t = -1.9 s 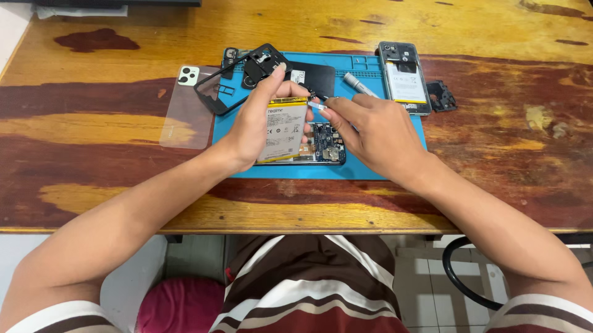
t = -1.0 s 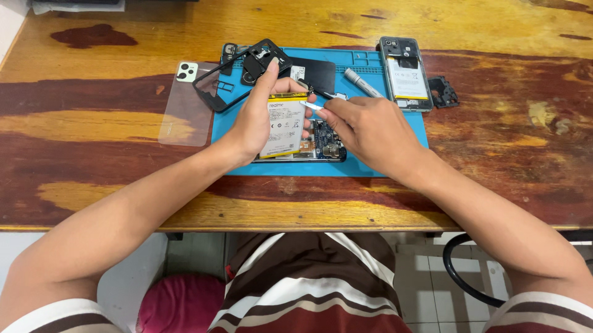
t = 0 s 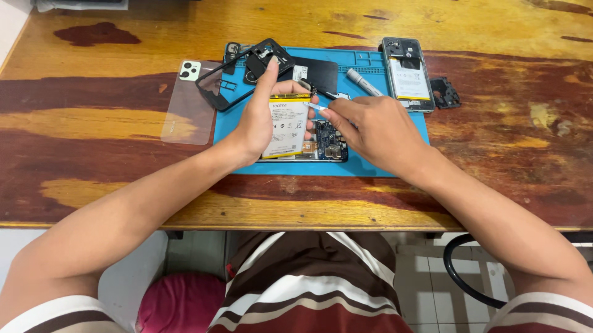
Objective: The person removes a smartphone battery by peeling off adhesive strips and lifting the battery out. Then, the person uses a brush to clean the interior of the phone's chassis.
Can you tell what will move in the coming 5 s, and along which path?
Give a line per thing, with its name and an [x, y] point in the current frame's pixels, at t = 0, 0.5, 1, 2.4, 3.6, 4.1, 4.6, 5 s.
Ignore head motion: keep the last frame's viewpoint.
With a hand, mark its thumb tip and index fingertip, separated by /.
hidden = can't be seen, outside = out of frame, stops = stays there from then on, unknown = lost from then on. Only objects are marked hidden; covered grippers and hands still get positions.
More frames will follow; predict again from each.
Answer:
thin metal pry tool: [320, 108] [318, 110] [323, 110] [316, 112] [326, 110] [321, 110] [324, 111] [309, 116]
left hand: [269, 62]/[307, 98] [268, 64]/[309, 100] [270, 64]/[311, 102] [267, 66]/[310, 104] [267, 63]/[313, 106] [270, 63]/[312, 104] [273, 68]/[316, 106] [276, 70]/[316, 111]
right hand: [326, 115]/[341, 117] [324, 118]/[338, 119] [325, 117]/[334, 115] [318, 119]/[333, 119] [327, 116]/[353, 123] [325, 117]/[342, 120] [326, 116]/[354, 127] [310, 123]/[331, 126]

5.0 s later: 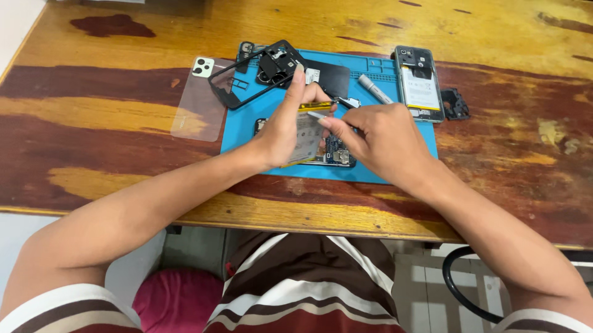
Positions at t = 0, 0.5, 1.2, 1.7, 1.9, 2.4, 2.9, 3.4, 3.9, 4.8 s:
white phone battery with yellow edges: [308, 134] [313, 133] [304, 124] [300, 124] [301, 123] [301, 123] [301, 126] [302, 127] [303, 126] [303, 111]
thin metal pry tool: [323, 117] [317, 122] [326, 148] [325, 150] [323, 149] [310, 150] [316, 151] [308, 153] [299, 158] [338, 135]
left hand: [294, 70]/[329, 114] [295, 79]/[334, 119] [280, 52]/[327, 103] [276, 49]/[326, 98] [276, 50]/[326, 100] [277, 51]/[325, 100] [275, 53]/[324, 104] [277, 58]/[325, 105] [279, 60]/[326, 106] [313, 63]/[334, 97]
right hand: [324, 124]/[343, 129] [319, 132]/[334, 136] [336, 155]/[339, 149] [339, 156]/[338, 152] [336, 157]/[339, 152] [319, 160]/[330, 155] [320, 158]/[340, 156] [313, 159]/[331, 156] [303, 165]/[323, 159] [335, 145]/[346, 139]

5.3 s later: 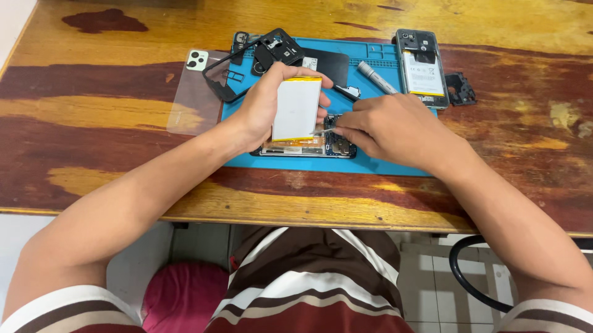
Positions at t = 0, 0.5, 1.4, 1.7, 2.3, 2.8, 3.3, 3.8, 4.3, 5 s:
thin metal pry tool: [328, 130] [319, 134] [319, 133] [320, 133] [319, 133] [300, 136] [301, 138] [326, 125] [314, 131] [324, 126]
right hand: [341, 135]/[343, 130] [331, 140]/[335, 139] [327, 139]/[341, 139] [326, 138]/[340, 137] [320, 139]/[339, 139] [307, 144]/[327, 139] [307, 146]/[327, 139] [325, 131]/[344, 130] [313, 136]/[325, 136] [314, 133]/[329, 133]

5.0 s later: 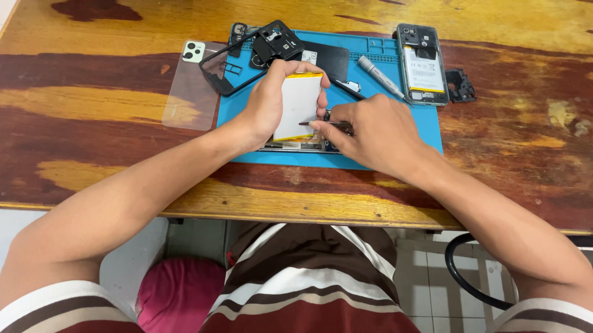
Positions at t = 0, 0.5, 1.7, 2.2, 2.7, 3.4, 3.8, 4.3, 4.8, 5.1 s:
thin metal pry tool: [324, 123] [324, 121] [337, 85] [338, 89] [336, 129] [316, 134] [308, 136] [298, 137] [311, 135] [309, 134]
left hand: [290, 62]/[324, 84] [291, 62]/[323, 85] [290, 46]/[327, 83] [301, 54]/[322, 79] [296, 50]/[325, 82] stops
right hand: [314, 130]/[329, 131] [312, 129]/[331, 129] [347, 92]/[346, 80] [348, 100]/[346, 88] [338, 137]/[350, 125] [328, 140]/[328, 133] [325, 140]/[322, 137] [314, 139]/[314, 136] [320, 139]/[333, 135] [316, 140]/[329, 137]

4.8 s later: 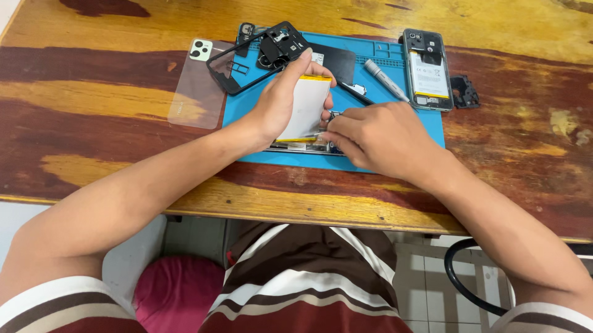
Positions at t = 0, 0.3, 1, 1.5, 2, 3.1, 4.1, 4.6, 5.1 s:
white phone battery with yellow edges: [306, 109] [306, 109] [306, 108] [306, 108] [309, 108] [309, 109] [309, 109] [311, 98] [301, 116]
thin metal pry tool: [318, 134] [315, 134] [303, 137] [302, 137] [296, 139] [296, 139] [298, 138] [324, 146] [320, 130]
left hand: [305, 50]/[331, 84] [304, 49]/[330, 83] [304, 49]/[330, 83] [304, 50]/[328, 83] [306, 50]/[331, 83] [306, 51]/[332, 83] [306, 53]/[330, 84] [321, 63]/[310, 47] [309, 55]/[322, 89]
right hand: [327, 139]/[340, 136] [323, 140]/[335, 137] [311, 143]/[327, 141] [312, 142]/[326, 144] [309, 144]/[326, 144] [307, 144]/[322, 142] [308, 142]/[326, 141] [316, 161]/[334, 136] [325, 140]/[331, 130]

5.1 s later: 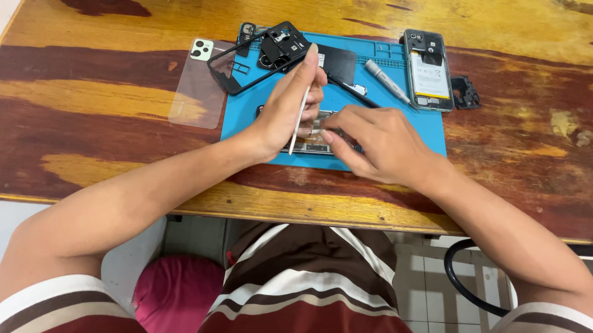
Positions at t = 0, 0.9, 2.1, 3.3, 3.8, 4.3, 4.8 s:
white phone battery with yellow edges: [300, 116] [295, 112] [302, 124] [302, 126] [302, 127] [301, 128] [301, 118]
thin metal pry tool: [320, 130] [304, 148] [319, 134] [319, 131] [319, 128] [324, 123] [336, 104]
left hand: [308, 55]/[321, 89] [294, 46]/[316, 88] [315, 63]/[329, 109] [320, 66]/[328, 114] [322, 65]/[329, 114] [323, 69]/[330, 116] [301, 49]/[317, 96]
right hand: [324, 140]/[330, 130] [315, 152]/[306, 137] [323, 141]/[320, 123] [326, 138]/[323, 121] [328, 136]/[328, 121] [333, 129]/[331, 113] [343, 111]/[348, 98]

